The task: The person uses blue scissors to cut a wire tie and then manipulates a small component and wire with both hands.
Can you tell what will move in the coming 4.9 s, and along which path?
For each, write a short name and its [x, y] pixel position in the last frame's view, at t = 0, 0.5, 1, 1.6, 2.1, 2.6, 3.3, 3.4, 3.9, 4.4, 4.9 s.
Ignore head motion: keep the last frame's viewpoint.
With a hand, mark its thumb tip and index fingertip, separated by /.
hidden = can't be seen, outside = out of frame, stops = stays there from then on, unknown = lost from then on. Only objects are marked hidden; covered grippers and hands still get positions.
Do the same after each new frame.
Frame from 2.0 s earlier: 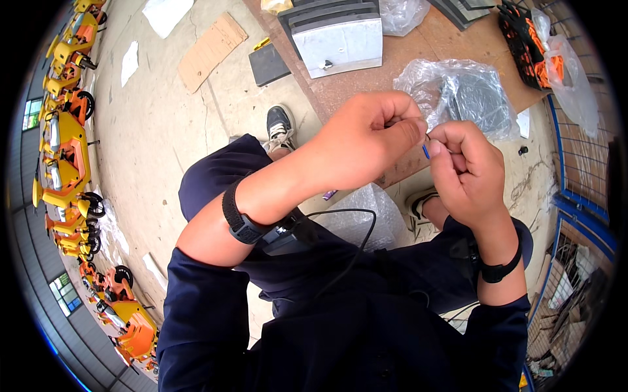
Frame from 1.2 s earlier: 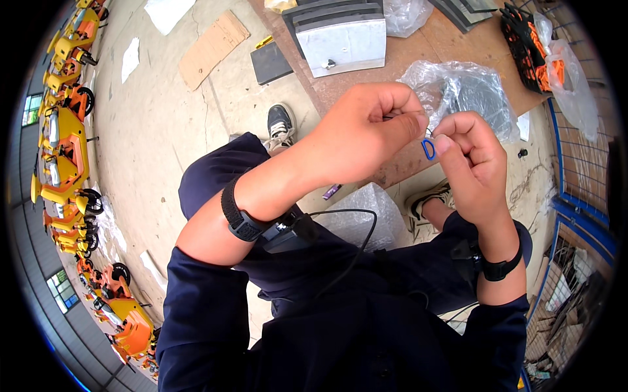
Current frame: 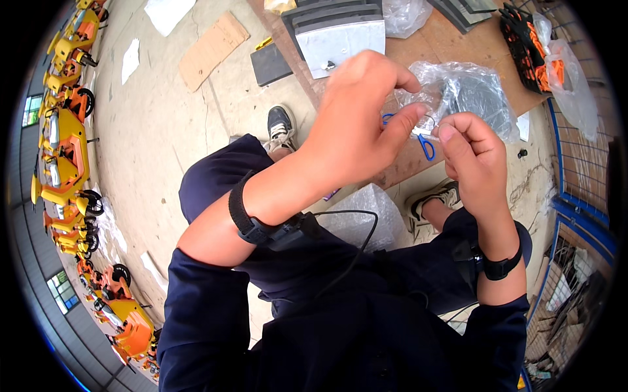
thin black wire tie: [432, 128] [436, 129] [428, 134] [427, 134] [433, 119] [440, 134] [442, 130] [445, 134] [438, 142] [445, 153] [447, 152]
left hand: [416, 101]/[411, 94] [420, 142]/[425, 128] [410, 136]/[415, 129] [407, 128]/[408, 124] [411, 121]/[418, 105] [411, 133]/[430, 123] [428, 129]/[425, 114] [431, 141]/[425, 129] [430, 148]/[418, 150] [429, 137]/[426, 160] [429, 133]/[427, 168]
right hand: [444, 129]/[436, 131] [446, 133]/[437, 141] [437, 137]/[427, 143] [444, 131]/[430, 137] [455, 136]/[445, 144] [452, 142]/[445, 152] [452, 146]/[442, 145] [450, 148]/[443, 148] [440, 162]/[431, 166] [461, 164]/[433, 178] [475, 161]/[447, 179]

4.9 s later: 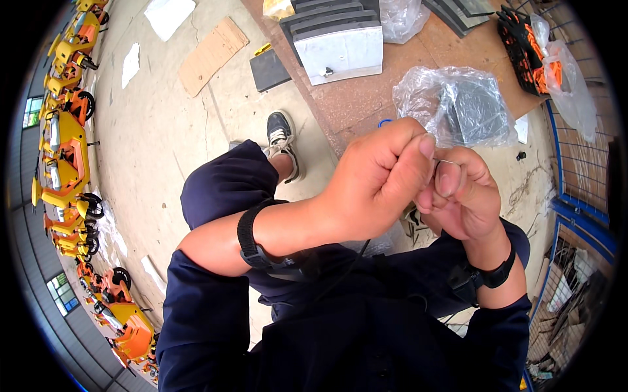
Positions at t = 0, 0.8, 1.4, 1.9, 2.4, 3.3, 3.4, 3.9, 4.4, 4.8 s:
thin black wire tie: [441, 161] [426, 141] [431, 143] [433, 149] [439, 139] [439, 149] [443, 154] [450, 156] [472, 151] [460, 152]
left hand: [423, 144]/[421, 177] [425, 147]/[414, 168] [424, 149]/[416, 155] [422, 139]/[420, 167] [415, 121]/[419, 157] [433, 155]/[430, 171] [435, 153]/[433, 171] [433, 152]/[434, 174] [439, 155]/[436, 171] [434, 156]/[440, 131]
right hand: [469, 169]/[441, 187] [464, 162]/[435, 173] [440, 157]/[430, 166] [461, 153]/[437, 168] [472, 147]/[448, 158] [451, 158]/[438, 165] [457, 156]/[441, 167] [472, 146]/[448, 160] [500, 131]/[483, 137] [483, 138]/[463, 145]

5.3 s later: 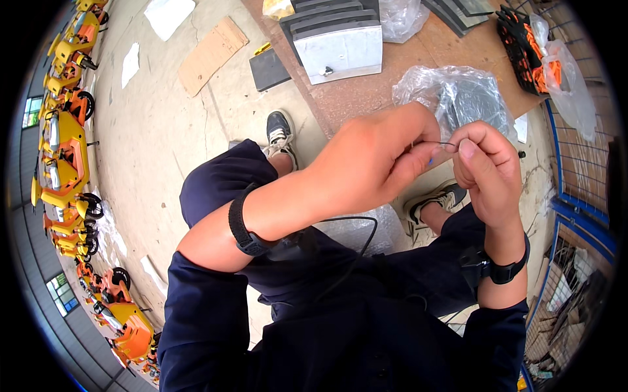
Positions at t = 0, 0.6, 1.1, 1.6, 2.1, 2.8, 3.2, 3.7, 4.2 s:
blue-handled scissors: hidden hidden [417, 140] [445, 122] [492, 90] [448, 156] [453, 154] [497, 124] [456, 164]
thin black wire tie: [444, 143] [430, 139] [425, 121] [418, 103] [424, 79] [444, 105] [446, 105] [440, 97] [442, 112]
left hand: [426, 153]/[429, 143] [425, 138]/[420, 146] [411, 105]/[413, 118] [414, 127]/[424, 126] [424, 115]/[436, 106] [419, 139]/[442, 122] [422, 140]/[440, 132] [419, 132]/[438, 116] [423, 147]/[444, 127]
right hand: [463, 145]/[450, 147] [436, 143]/[426, 147] [423, 132]/[426, 127] [416, 139]/[418, 131] [491, 108]/[487, 82] [452, 170]/[450, 136] [457, 167]/[454, 136] [495, 145]/[489, 114] [456, 174]/[460, 159]

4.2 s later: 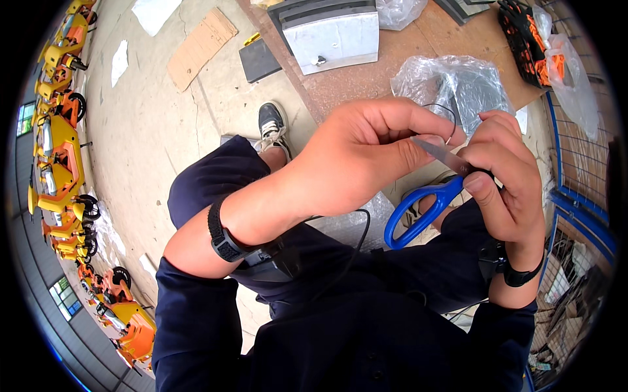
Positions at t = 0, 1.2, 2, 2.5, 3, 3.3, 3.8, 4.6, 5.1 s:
blue-handled scissors: [465, 172] [471, 149] [461, 159] [462, 159] [485, 137] [478, 151] [461, 155] [497, 132] [462, 152]
thin black wire tie: [451, 112] [445, 96] [452, 107] [450, 119] [453, 114] [455, 115] [455, 122] [450, 101] [455, 113]
left hand: [428, 151]/[453, 129] [428, 136]/[444, 129] [431, 145]/[449, 130] [431, 152]/[450, 141] [428, 141]/[450, 127] [430, 136]/[449, 120] [434, 145]/[450, 140] [429, 129]/[448, 121] [432, 140]/[450, 139]
right hand: [464, 181]/[468, 163] [474, 152]/[478, 152] [461, 158]/[467, 158] [463, 158]/[469, 160] [487, 134]/[489, 139] [479, 150]/[481, 152] [462, 154]/[469, 156] [494, 127]/[492, 135] [462, 151]/[469, 155]

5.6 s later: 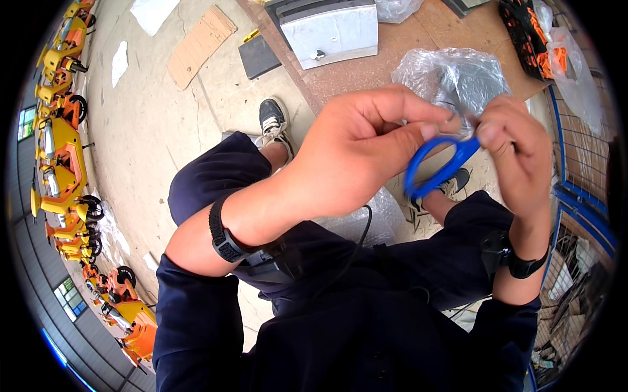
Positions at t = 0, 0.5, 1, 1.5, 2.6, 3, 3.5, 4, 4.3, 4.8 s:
blue-handled scissors: [478, 134] [462, 147] [464, 149] [466, 143] [465, 150] [464, 149] [465, 146] [506, 125] [469, 149] [466, 152]
left hand: [429, 130]/[449, 123] [426, 128]/[451, 111] [426, 141]/[455, 126] [427, 133]/[447, 128] [423, 127]/[449, 114] [422, 145]/[454, 127] [430, 141]/[452, 129] [428, 131]/[447, 123] [433, 139]/[452, 131] [433, 144]/[455, 131]
right hand: [481, 126]/[484, 132] [464, 145]/[471, 149] [463, 148]/[471, 152] [468, 141]/[472, 146] [470, 147]/[476, 149] [463, 147]/[472, 152] [468, 143]/[475, 149] [503, 126]/[502, 128] [470, 147]/[475, 153] [467, 151]/[475, 156]

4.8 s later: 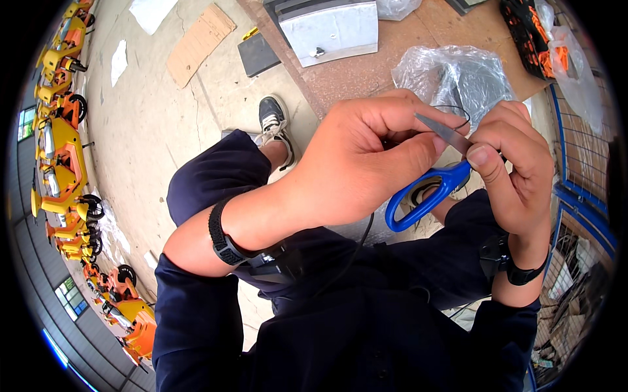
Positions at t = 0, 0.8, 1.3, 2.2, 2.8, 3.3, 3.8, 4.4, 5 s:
blue-handled scissors: [468, 152] [490, 131] [465, 157] [467, 155] [467, 159] [465, 157] [467, 150] [473, 152] hidden
left hand: [435, 143]/[457, 130] [428, 137]/[449, 128] [438, 153]/[459, 134] [436, 155]/[453, 136] [428, 149]/[445, 131] [431, 150]/[450, 133] [431, 145]/[441, 138] [428, 140]/[440, 130] [433, 144]/[441, 140]
right hand: [469, 151]/[477, 156] [489, 126]/[490, 134] [470, 154]/[476, 158] [467, 148]/[474, 155] [466, 152]/[475, 161] [463, 150]/[472, 159] [468, 143]/[474, 152] [474, 146]/[477, 151] unknown

